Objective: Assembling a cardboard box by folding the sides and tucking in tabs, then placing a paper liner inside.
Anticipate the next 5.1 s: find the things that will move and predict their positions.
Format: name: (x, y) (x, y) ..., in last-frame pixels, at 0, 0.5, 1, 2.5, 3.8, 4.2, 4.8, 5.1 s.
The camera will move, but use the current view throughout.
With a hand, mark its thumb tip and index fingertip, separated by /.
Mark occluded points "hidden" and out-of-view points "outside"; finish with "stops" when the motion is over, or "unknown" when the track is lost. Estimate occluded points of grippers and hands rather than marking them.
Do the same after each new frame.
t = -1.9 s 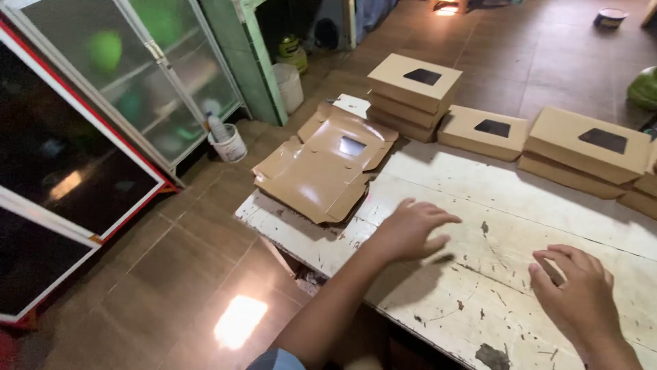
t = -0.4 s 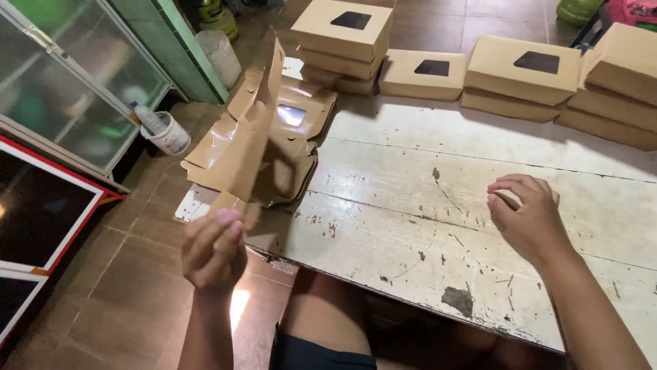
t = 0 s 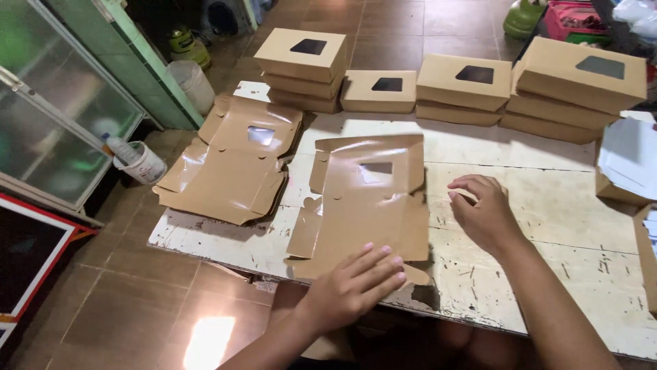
brown cardboard box blank with window: (364, 209) (406, 213) (393, 210) (384, 206) (398, 198) (396, 203) (397, 203) (402, 210)
left hand: (386, 287)/(403, 275) (431, 279)/(474, 260) (451, 232)/(448, 195) (433, 201)/(436, 181) (415, 199)/(412, 159) (406, 188)/(411, 159) (405, 192)/(414, 161) (410, 198)/(406, 158)
right hand: (454, 194)/(447, 192) (458, 188)/(452, 184) (470, 181)/(461, 180) (454, 208)/(455, 190) (460, 159)/(462, 162) (430, 190)/(437, 196) (451, 176)/(443, 159) (465, 181)/(455, 163)

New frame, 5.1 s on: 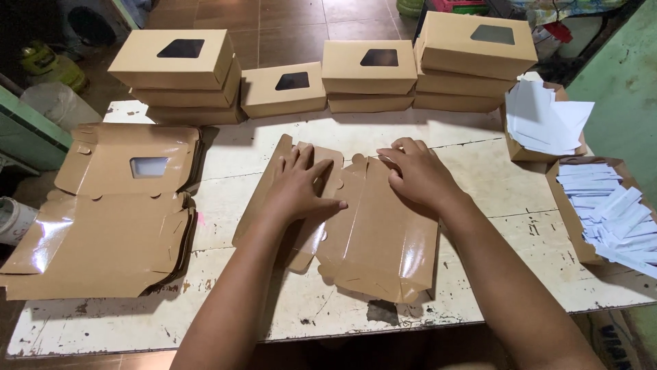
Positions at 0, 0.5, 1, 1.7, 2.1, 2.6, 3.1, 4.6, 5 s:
brown cardboard box blank with window: (341, 218) (346, 221) (346, 223) (348, 224) (354, 223) (354, 227) (355, 230) (363, 249) (363, 249)
left hand: (345, 207)/(331, 162) (355, 208)/(338, 165) (355, 208)/(338, 165) (354, 214)/(345, 171) (346, 210)/(339, 175) (347, 216)/(344, 179) (349, 222)/(347, 185) (361, 226)/(363, 200) (362, 215)/(365, 199)
right hand: (396, 173)/(382, 156) (382, 176)/(371, 166) (365, 198)/(359, 190) (380, 178)/(381, 174) (397, 187)/(390, 161) (380, 179)/(371, 171) (365, 202)/(366, 193) (374, 178)/(367, 167) (369, 176)/(365, 167)

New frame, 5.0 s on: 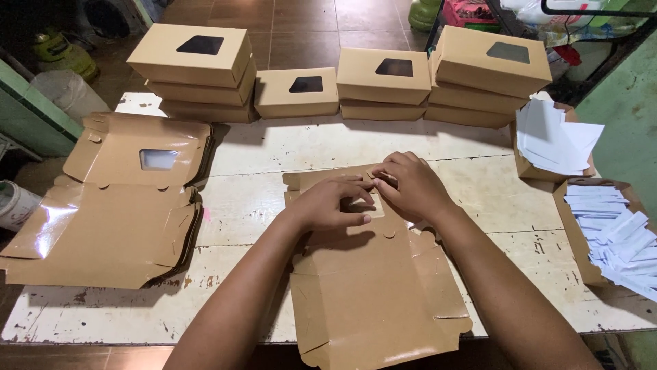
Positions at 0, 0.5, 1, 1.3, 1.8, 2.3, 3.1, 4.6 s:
brown cardboard box blank with window: (368, 255) (367, 257) (358, 245) stops
left hand: (370, 221)/(373, 205) (356, 214)/(375, 207) (341, 193)/(326, 172) (320, 174)/(303, 140) (316, 167)/(315, 133) (325, 174)/(327, 137) (305, 172)/(324, 156) (321, 174)/(323, 149)
right hand: (378, 183)/(374, 173) (381, 171)/(381, 163) (401, 164)/(400, 152) (402, 165)/(400, 153) (402, 165)/(401, 153) (402, 165)/(400, 154) (389, 178)/(372, 158) (389, 166)/(382, 161)

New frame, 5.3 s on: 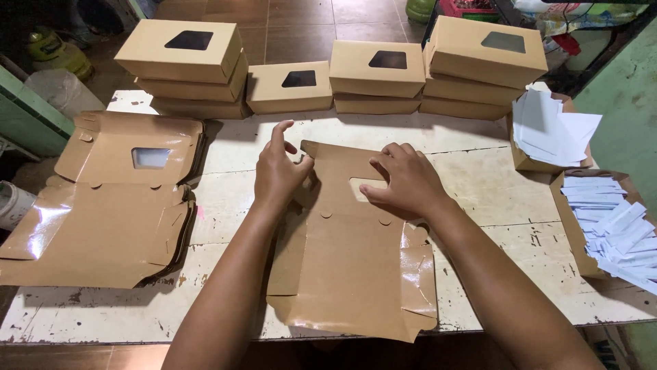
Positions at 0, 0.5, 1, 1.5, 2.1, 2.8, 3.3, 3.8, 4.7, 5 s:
brown cardboard box blank with window: (353, 238) (355, 237) (354, 236) (355, 222) (357, 213) (354, 211) (357, 210) (362, 202) (363, 200) (380, 207)
left hand: (303, 160)/(289, 123) (333, 197)/(344, 167) (334, 196)/(343, 178) (303, 172)/(309, 160) (335, 198)/(341, 191) (343, 189)/(348, 177) (311, 169)/(312, 148) (336, 181)/(343, 156) (325, 176)/(339, 157) (306, 168)/(309, 142)
right hand: (365, 190)/(374, 165) (361, 194)/(371, 164) (352, 222)/(345, 183) (359, 207)/(364, 172) (360, 198)/(378, 173) (350, 222)/(348, 176) (350, 220)/(351, 175) (350, 208)/(359, 168) (350, 207)/(361, 169) (351, 201)/(380, 174)

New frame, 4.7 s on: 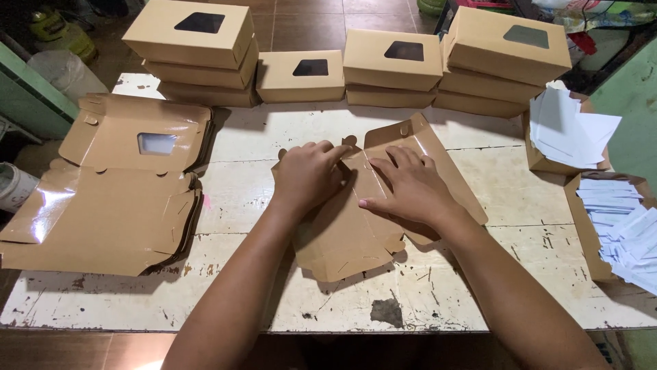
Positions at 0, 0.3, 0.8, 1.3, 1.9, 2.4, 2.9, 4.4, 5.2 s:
brown cardboard box blank with window: (372, 195) (388, 202) (395, 195) (396, 193) (396, 192) (397, 189) (401, 190) (386, 177) (383, 175)
left hand: (333, 168)/(349, 150) (314, 160)/(317, 134) (312, 156)/(319, 135) (319, 174)/(311, 176) (309, 155)/(299, 141) (315, 142)/(294, 116) (353, 189)/(338, 129) (296, 168)/(274, 119) (297, 142)/(273, 103)
right hand: (359, 202)/(370, 163) (360, 195)/(389, 169) (370, 186)/(401, 164) (373, 185)/(402, 162) (368, 192)/(399, 158) (362, 239)/(360, 171) (368, 234)/(360, 171) (364, 209)/(371, 202) (368, 213)/(367, 182)

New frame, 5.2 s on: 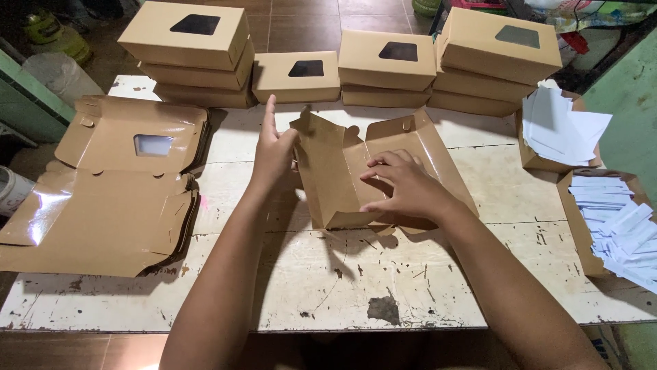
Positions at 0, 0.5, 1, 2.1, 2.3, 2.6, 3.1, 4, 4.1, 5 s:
brown cardboard box blank with window: (380, 175) (387, 176) (389, 179) (392, 183) (392, 178) (393, 175) (401, 174) (403, 174) (404, 174) (364, 191)
left hand: (295, 142)/(271, 105) (332, 148)/(314, 99) (338, 145)/(318, 115) (352, 193)/(364, 138) (337, 192)/(367, 141) (338, 185)/(343, 119) (362, 180)/(359, 128) (357, 191)/(377, 148) (362, 190)/(377, 146) (360, 183)/(366, 176)
right hand: (365, 212)/(364, 181) (368, 229)/(363, 173) (380, 233)/(352, 177) (385, 204)/(382, 179) (388, 212)/(386, 188) (394, 218)/(394, 194) (396, 222)/(401, 199) (362, 205)/(376, 182) (359, 201)/(374, 178) (356, 211)/(373, 183)

